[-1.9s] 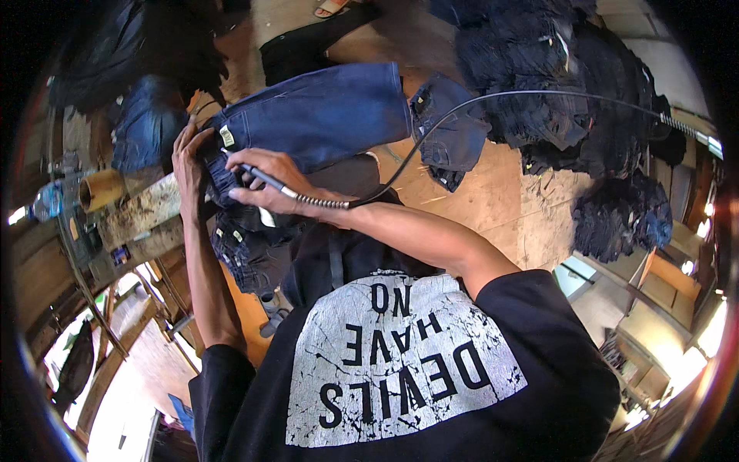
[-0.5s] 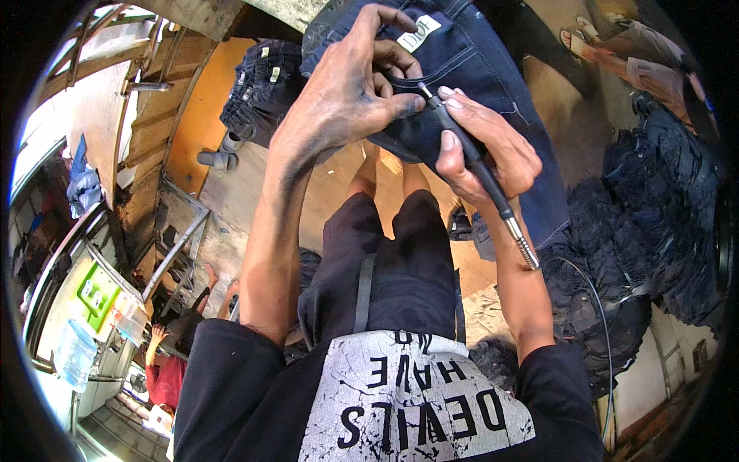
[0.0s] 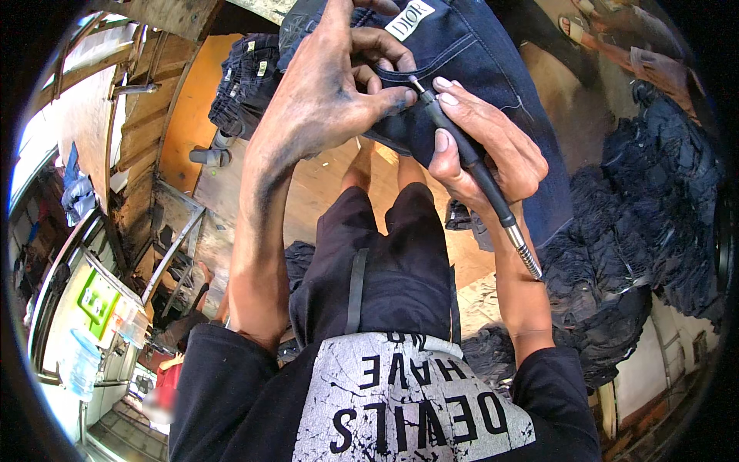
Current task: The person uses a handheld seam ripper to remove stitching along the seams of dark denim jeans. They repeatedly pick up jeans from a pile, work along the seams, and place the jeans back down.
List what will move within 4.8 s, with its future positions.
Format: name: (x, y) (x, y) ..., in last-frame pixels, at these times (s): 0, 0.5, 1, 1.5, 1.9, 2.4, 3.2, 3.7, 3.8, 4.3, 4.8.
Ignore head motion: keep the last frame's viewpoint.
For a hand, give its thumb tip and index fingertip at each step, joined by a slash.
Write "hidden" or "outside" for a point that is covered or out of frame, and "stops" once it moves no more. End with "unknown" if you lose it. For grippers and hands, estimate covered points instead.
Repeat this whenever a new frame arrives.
dark blue denim shorts: (479, 72) (481, 73) (486, 73) (485, 66) (484, 63) (485, 63) (478, 63) (479, 62) (480, 62) (450, 75) (370, 43)
black pen-shaped rotary tool with cable: (472, 162) (475, 163) (481, 161) (488, 155) (490, 152) (495, 149) (502, 144) (508, 141) (509, 142) (539, 190) (557, 179)
left hand: (411, 97)/(389, 17) (413, 95)/(385, 13) (412, 91)/(382, 14) (411, 91)/(377, 17) (407, 90)/(373, 8) (402, 92)/(378, 13) (386, 98)/(384, 18) (388, 102)/(394, 24) (389, 101)/(397, 25) (426, 47)/outside (499, 113)/(529, 44)
right hand: (425, 128)/(447, 100) (436, 124)/(449, 99) (443, 123)/(459, 91) (462, 118)/(468, 86) (466, 116)/(470, 82) (469, 110)/(479, 78) (474, 102)/(485, 71) (480, 99)/(492, 69) (481, 97)/(495, 66) (530, 158)/(541, 125) (558, 145)/(556, 116)

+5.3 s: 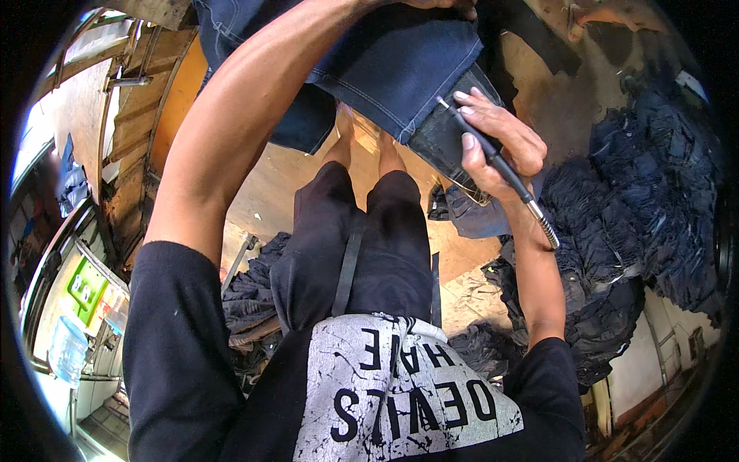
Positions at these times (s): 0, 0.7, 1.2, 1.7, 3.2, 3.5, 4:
dark blue denim shorts: (381, 58) (378, 73) (381, 74) (383, 71) (365, 87) stops
black pen-shaped rotary tool with cable: (497, 164) (484, 175) (489, 167) (494, 162) (470, 203) (460, 200) (464, 197)
left hand: (466, 8)/(465, 0) (466, 5)/outside (468, 5)/outside (461, 3)/outside (379, 142)/(376, 143) stops
right hand: (469, 132)/(466, 111) (458, 147)/(451, 128) (463, 137)/(459, 117) (467, 128)/(468, 106) (459, 173)/(452, 153) (439, 174)/(433, 153) (443, 170)/(439, 149)

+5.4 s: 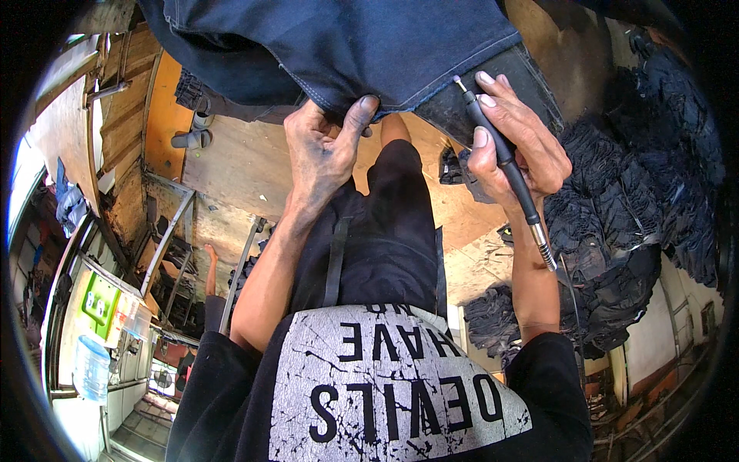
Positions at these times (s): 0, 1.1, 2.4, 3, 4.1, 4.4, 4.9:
dark blue denim shorts: (352, 44) (347, 33) (352, 47) (352, 44) outside (355, 9) (490, 53)
black pen-shaped rotary tool with cable: (507, 162) (532, 152) (502, 167) (486, 177) (564, 124) (571, 158) (659, 159)
left hand: (374, 101)/(368, 103) (373, 99)/(369, 105) (373, 102)/(371, 101) (374, 98)/(370, 103) outside (193, 2)/(179, 1) outside
right hand: (488, 127)/(483, 94) (516, 108)/(524, 80) (480, 132)/(474, 101) (455, 146)/(446, 121) (535, 55)/(548, 42) (563, 110)/(574, 95) (645, 99)/(656, 93)

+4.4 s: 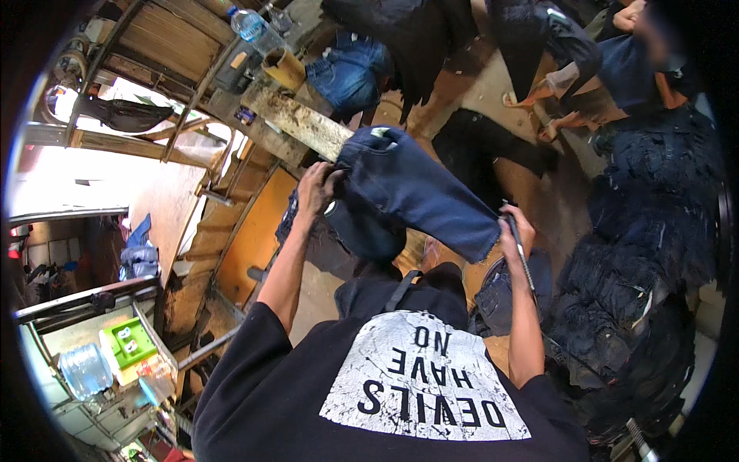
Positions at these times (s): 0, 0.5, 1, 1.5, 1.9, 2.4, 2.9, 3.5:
dark blue denim shorts: (406, 194) (458, 205) (405, 183) (399, 171) stops
black pen-shaped rotary tool with cable: (518, 245) (557, 208) (462, 221) (411, 203) (409, 208) (408, 209) (409, 205) (409, 202)
left hand: (343, 174)/(336, 169) (413, 152)/(405, 151) (390, 194)/(371, 175) (386, 198)/(371, 179) (380, 200)/(358, 174) stops
right hand: (505, 221)/(508, 211) (536, 186)/(541, 177) (446, 207)/(447, 194) (393, 195)/(391, 184) (393, 203)/(390, 192) (391, 203)/(389, 192) (393, 197)/(391, 187) (394, 195)/(391, 184)

